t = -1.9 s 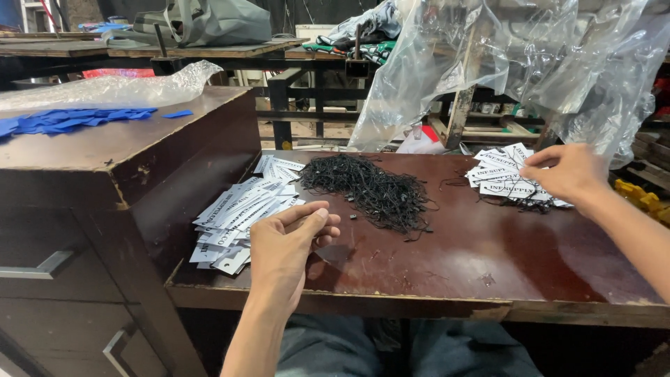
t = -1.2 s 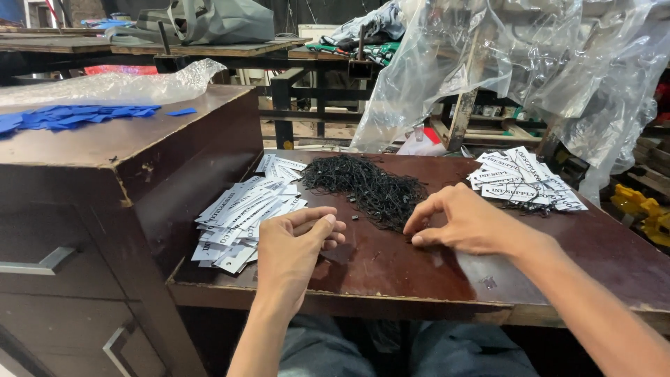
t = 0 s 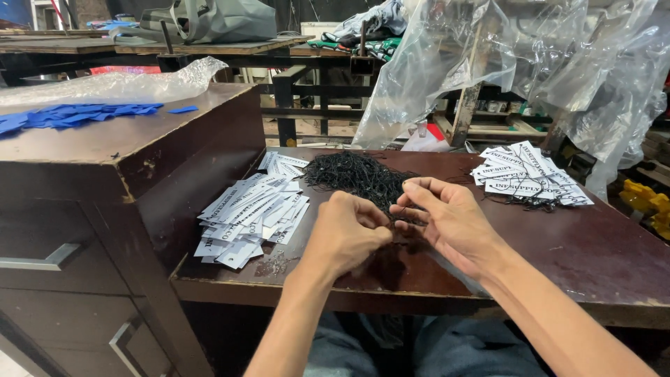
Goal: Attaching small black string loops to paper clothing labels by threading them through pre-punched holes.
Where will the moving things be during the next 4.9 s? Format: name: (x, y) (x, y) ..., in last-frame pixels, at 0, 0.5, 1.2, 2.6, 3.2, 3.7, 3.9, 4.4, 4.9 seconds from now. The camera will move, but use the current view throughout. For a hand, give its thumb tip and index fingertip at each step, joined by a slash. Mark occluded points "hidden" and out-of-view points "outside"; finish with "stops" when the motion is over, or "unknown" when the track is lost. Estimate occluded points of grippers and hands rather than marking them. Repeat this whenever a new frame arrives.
white printed clothing label: hidden hidden hidden (381, 229) (387, 217) (384, 237) (384, 238) (383, 241) (390, 244)
black string loop: (397, 222) (390, 240) (387, 242) (401, 214) (404, 212) (408, 213) (408, 213) (404, 213) (395, 208)
left hand: (385, 234)/(391, 228) (248, 179)/(252, 169) (238, 199)/(242, 179) (398, 216)/(399, 204) (394, 200)/(405, 206) (402, 212)/(397, 202) (400, 213)/(397, 201) (401, 211)/(399, 202) (391, 209)/(395, 205)
right hand: (406, 185)/(401, 190) (419, 190)/(414, 192) (413, 194)/(409, 195) (399, 209)/(399, 214) (395, 211)/(406, 200) (401, 211)/(408, 200) (398, 213)/(408, 200) (394, 213)/(402, 203) (389, 213)/(394, 203)

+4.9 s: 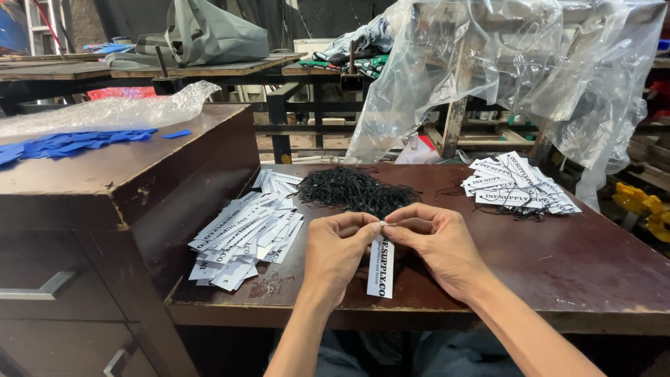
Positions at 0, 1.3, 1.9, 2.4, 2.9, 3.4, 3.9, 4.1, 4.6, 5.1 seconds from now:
white printed clothing label: (381, 261) (367, 235) (338, 217) (323, 214) (330, 202) (361, 201) (442, 166) (510, 151) (515, 176) (515, 176)
black string loop: (383, 226) (352, 221) (354, 201) (354, 201) (349, 210) (353, 228) (426, 175) (498, 167) hidden hidden
left hand: (380, 226)/(385, 222) (354, 223)/(349, 205) (316, 210)/(310, 198) (301, 209)/(292, 198) (306, 188)/(302, 182) (338, 186)/(335, 177) (334, 208)/(330, 199) (327, 217)/(333, 217) (327, 218)/(333, 220) (323, 223)/(328, 221)
right hand: (379, 231)/(384, 220) (355, 228)/(354, 222) (393, 203)/(392, 198) (411, 197)/(410, 197) (406, 240)/(409, 236) (406, 204)/(390, 207) (469, 187)/(465, 184) (528, 167)/(531, 168) (519, 175)/(526, 180) (387, 234)/(388, 230)

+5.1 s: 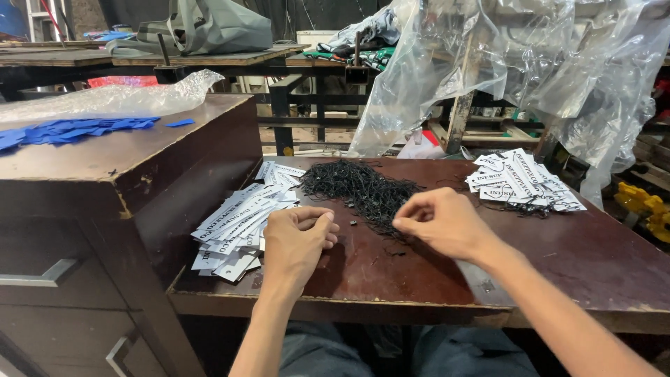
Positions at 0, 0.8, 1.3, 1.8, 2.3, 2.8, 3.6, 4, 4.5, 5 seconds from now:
black string loop: hidden (376, 215) (374, 213) (360, 212) (349, 212) (327, 212) (344, 224) (355, 224) (346, 216) (332, 199)
left hand: (329, 216)/(333, 214) (378, 226)/(389, 204) (365, 217)/(372, 207) (349, 212)/(352, 205) (332, 221)/(338, 210) (316, 211)/(316, 198) (338, 224)/(339, 219) (348, 222)/(344, 223) (330, 213)/(324, 212) (301, 192)/(310, 197)
right hand: (393, 228)/(393, 224) (382, 215)/(382, 212) (381, 215)/(382, 213) (393, 209)/(395, 209) (422, 201)/(421, 201) (386, 217)/(375, 209) (410, 214)/(400, 214) (404, 215)/(395, 215) (390, 220)/(394, 209) (408, 223)/(410, 203)

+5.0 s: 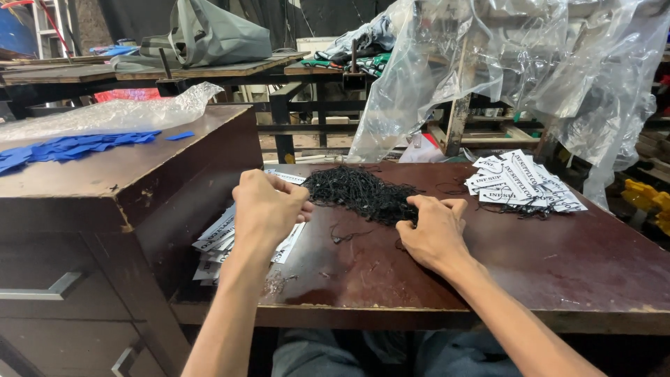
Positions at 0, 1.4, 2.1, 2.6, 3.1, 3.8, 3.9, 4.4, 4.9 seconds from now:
black string loop: (330, 204) (289, 209) (290, 218) (281, 216) (255, 230) (317, 249) (321, 247) (329, 245) (332, 248)
left hand: (299, 198)/(307, 202) (220, 213)/(227, 208) (238, 220)/(242, 214) (209, 221)/(218, 214) (226, 203)/(233, 193) (327, 219)/(313, 212) (330, 214)/(315, 209) (278, 202)/(272, 190) (263, 185)/(266, 190)
right hand: (408, 225)/(409, 206) (405, 223)/(411, 217) (384, 187)/(387, 195) (388, 198)/(383, 194) (372, 205)/(368, 198) (308, 239)/(303, 220) (314, 232)/(310, 218) (356, 218)/(356, 208) (361, 218)/(362, 211)

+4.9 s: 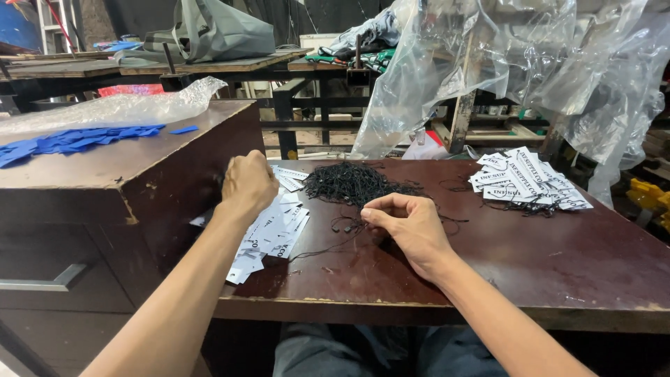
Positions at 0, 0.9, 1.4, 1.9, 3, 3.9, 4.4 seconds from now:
white printed clothing label: hidden (316, 146) (360, 227) (368, 237) (377, 235) (380, 237) (380, 240)
black string loop: (335, 245) (342, 239) (385, 219) (381, 213) (388, 210) (383, 212) (378, 213)
left hand: (266, 182)/(269, 187) (298, 116)/(299, 116) (363, 202)/(363, 190) (380, 207)/(375, 203) (382, 211)/(381, 205) (381, 208)/(383, 201) (382, 213)/(377, 200)
right hand: (364, 215)/(365, 208) (382, 186)/(381, 194) (389, 198)/(385, 203) (378, 205)/(375, 210) (383, 206)/(373, 209) (376, 210)/(375, 203) (379, 208)/(379, 205)

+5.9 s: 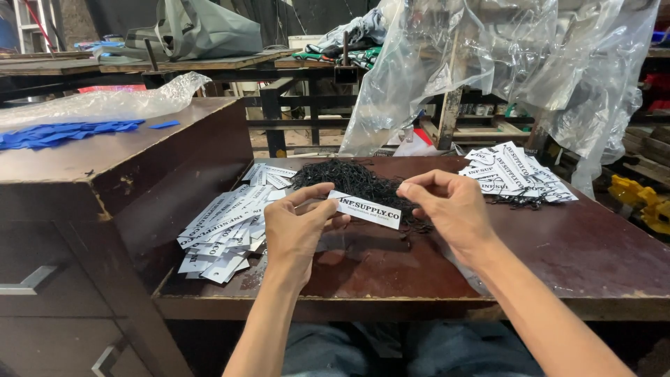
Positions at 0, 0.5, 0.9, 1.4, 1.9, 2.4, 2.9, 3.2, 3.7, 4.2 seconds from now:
white printed clothing label: (364, 209) (360, 207) (360, 206) (359, 210) (490, 146) (510, 165) stops
black string loop: (372, 195) (384, 192) (392, 201) (362, 203) (476, 150) hidden hidden hidden hidden hidden
left hand: (335, 205)/(330, 186) (329, 204)/(325, 185) (328, 203)/(323, 185) (332, 202)/(328, 185) (336, 194)/(338, 191) (335, 195)/(339, 196) (230, 193)/(243, 182) (247, 181)/(254, 177) (247, 182)/(252, 172) (244, 170)/(257, 170)
right hand: (400, 189)/(400, 184) (433, 179)/(435, 175) (449, 191)/(449, 187) (377, 215)/(379, 216) (507, 155)/(507, 153) (521, 157)/(525, 164) (451, 212)/(449, 215) (447, 213)/(446, 217) (453, 214)/(452, 217) (455, 215)/(454, 221)

